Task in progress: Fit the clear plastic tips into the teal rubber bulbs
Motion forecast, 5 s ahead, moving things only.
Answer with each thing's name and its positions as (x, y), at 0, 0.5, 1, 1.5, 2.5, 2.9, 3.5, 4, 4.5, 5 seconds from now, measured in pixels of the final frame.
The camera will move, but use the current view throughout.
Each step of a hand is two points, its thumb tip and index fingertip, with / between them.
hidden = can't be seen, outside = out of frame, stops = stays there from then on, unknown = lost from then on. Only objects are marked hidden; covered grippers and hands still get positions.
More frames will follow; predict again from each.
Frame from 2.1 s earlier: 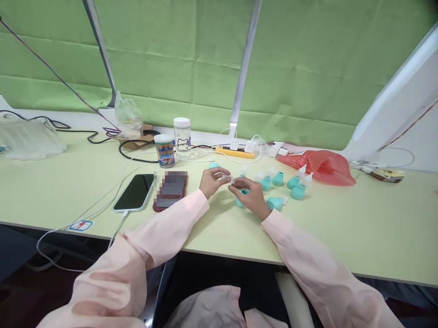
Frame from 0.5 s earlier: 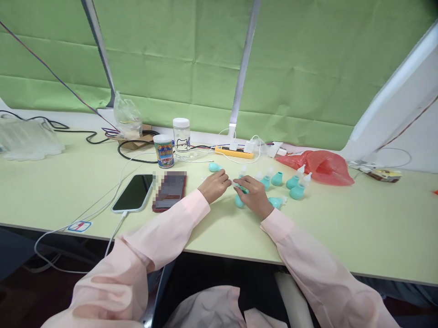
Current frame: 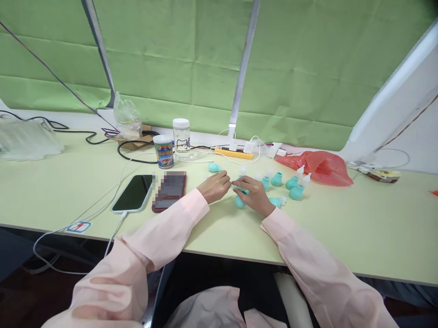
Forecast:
clear plastic tip base: (233, 185) (233, 185) (235, 184) (234, 185) (238, 184) (233, 186) (233, 186) (234, 184) (234, 184) (225, 177)
left hand: (232, 185)/(228, 191) (230, 183)/(229, 189) (233, 184)/(234, 181) (233, 185)/(231, 185) (216, 188)/(218, 188) (224, 181)/(224, 184) (232, 181)/(232, 182) (232, 192)/(235, 182) (233, 188)/(233, 182) (226, 181)/(228, 172)
right hand: (237, 188)/(230, 185) (236, 188)/(231, 184) (237, 187)/(233, 182) (237, 187)/(233, 183) (238, 187)/(237, 181) (236, 190)/(233, 185) (234, 190)/(232, 185) (234, 189)/(233, 182) (234, 189)/(232, 180) (238, 206)/(233, 183)

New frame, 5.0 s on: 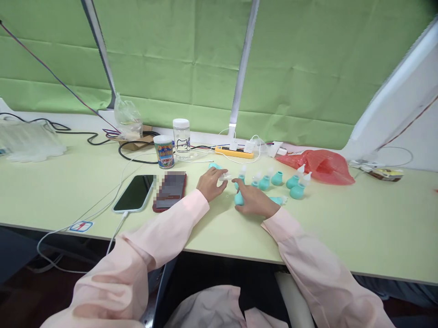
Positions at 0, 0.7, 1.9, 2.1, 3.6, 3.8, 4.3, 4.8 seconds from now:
clear plastic tip base: (225, 177) (227, 178) (231, 196) (232, 198) (239, 181) (236, 185) stops
left hand: (226, 180)/(228, 172) (232, 182)/(231, 175) (231, 202)/(234, 195) (233, 204)/(236, 197) (207, 191)/(209, 189) (214, 186)/(216, 183) (230, 177)/(229, 175) (231, 178)/(229, 177)
right hand: (238, 206)/(233, 183) (236, 196)/(235, 187) (241, 208)/(242, 205) (243, 212)/(244, 208) (233, 194)/(232, 194) (231, 196)/(232, 197) (234, 194)/(241, 197) (236, 193)/(242, 198)

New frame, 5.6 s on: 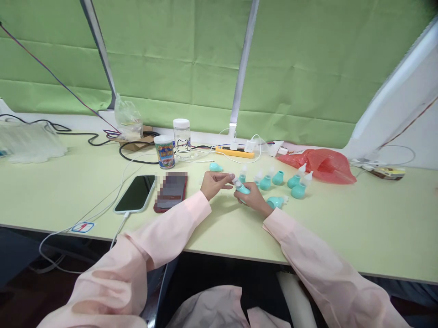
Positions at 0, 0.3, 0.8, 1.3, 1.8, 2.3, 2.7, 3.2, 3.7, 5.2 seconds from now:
teal rubber bulb: (243, 190) (241, 185) (223, 180) stops
clear plastic tip base: (237, 183) (234, 176) (224, 172) (229, 175) (225, 169) stops
clear plastic tip base: hidden hidden hidden hidden hidden (210, 181) (222, 183) (229, 189) stops
small clear nozzle cap: (233, 179) (231, 172) (225, 168) (233, 172) (226, 165) stops
left hand: (235, 179)/(237, 177) (232, 173)/(230, 167) (227, 176)/(227, 168) (224, 183)/(227, 175) (215, 179)/(218, 166) (205, 185)/(206, 179) (222, 188)/(223, 182) (232, 192)/(231, 185) (233, 192)/(230, 186) (235, 198)/(236, 188)
right hand: (237, 194)/(240, 199) (232, 192)/(235, 182) (231, 199)/(227, 200) (230, 198)/(225, 196) (230, 197)/(226, 196) (231, 198)/(229, 199) (233, 191)/(231, 190) (235, 190)/(235, 187) (234, 191)/(233, 188) (289, 164)/(288, 156)

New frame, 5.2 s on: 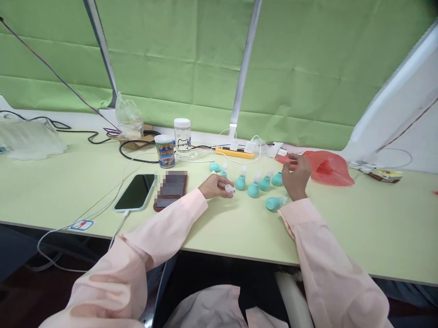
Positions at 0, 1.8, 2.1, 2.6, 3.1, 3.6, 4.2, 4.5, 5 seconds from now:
teal rubber bulb: (276, 179) hidden (246, 188) (246, 190) (245, 190) (244, 191) (243, 191) (244, 192) (242, 195)
left hand: (234, 198)/(235, 188) (234, 197)/(234, 188) (234, 197)/(234, 186) (231, 199)/(236, 188) (233, 198)/(238, 188) (233, 185)/(232, 186) (233, 188)/(234, 179) (233, 188)/(232, 179) (234, 190)/(231, 189)

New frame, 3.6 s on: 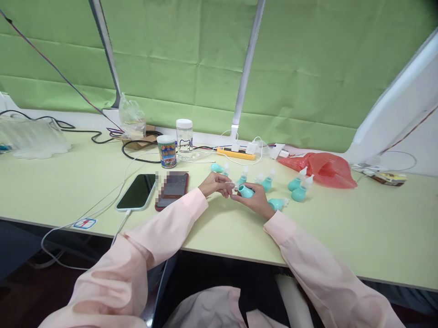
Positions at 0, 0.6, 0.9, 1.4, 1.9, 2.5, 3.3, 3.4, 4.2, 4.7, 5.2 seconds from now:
teal rubber bulb: (246, 192) (245, 192) (245, 193) (243, 196) (244, 195) (247, 206) (243, 201) (243, 200) (241, 194) stops
clear plastic tip base: (231, 188) (232, 184) (236, 188) (235, 191) (236, 192) (237, 200) (237, 188) stops
left hand: (235, 186)/(234, 187) (235, 189)/(235, 180) (234, 188)/(234, 179) (235, 191)/(233, 190) (237, 195)/(234, 190) (238, 205)/(237, 198) (210, 196)/(212, 191) (207, 198)/(209, 195) (231, 182)/(231, 178) (235, 182)/(231, 181) (234, 179)/(232, 180)
right hand: (234, 196)/(237, 195) (238, 194)/(237, 193) (239, 194)/(237, 194) (241, 196)/(239, 193) (237, 199)/(238, 201) (238, 213)/(237, 211) (235, 192)/(233, 197) (233, 194)/(234, 199) (232, 194)/(238, 200) stops

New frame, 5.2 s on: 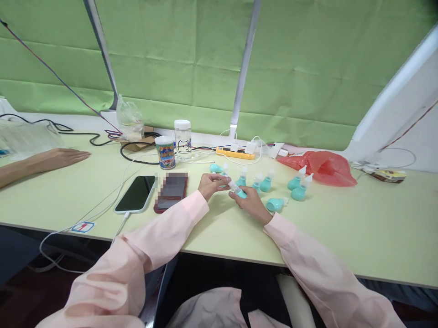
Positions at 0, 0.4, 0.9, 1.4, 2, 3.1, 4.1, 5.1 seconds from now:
teal rubber bulb: (242, 194) (243, 199) (244, 198) (244, 197) (245, 193) (280, 190) stops
clear plastic tip base: (234, 188) (235, 189) (236, 186) (236, 186) (240, 179) hidden (285, 180) (285, 180)
small clear nozzle cap: (230, 183) (231, 184) (231, 180) (231, 180) (240, 174) hidden (288, 175) (288, 175)
left hand: (232, 180)/(230, 180) (232, 182)/(233, 183) (235, 179)/(235, 180) (234, 180)/(236, 184) (227, 170)/(232, 171) (221, 193)/(219, 191) (236, 190)/(234, 193) (230, 200)/(231, 193)
right hand: (231, 193)/(239, 200) (231, 197)/(239, 203) (229, 194)/(236, 201) (233, 191)/(239, 198) (240, 185)/(239, 185) (280, 177)/(287, 168) (235, 194)/(231, 190) (234, 194)/(231, 193)

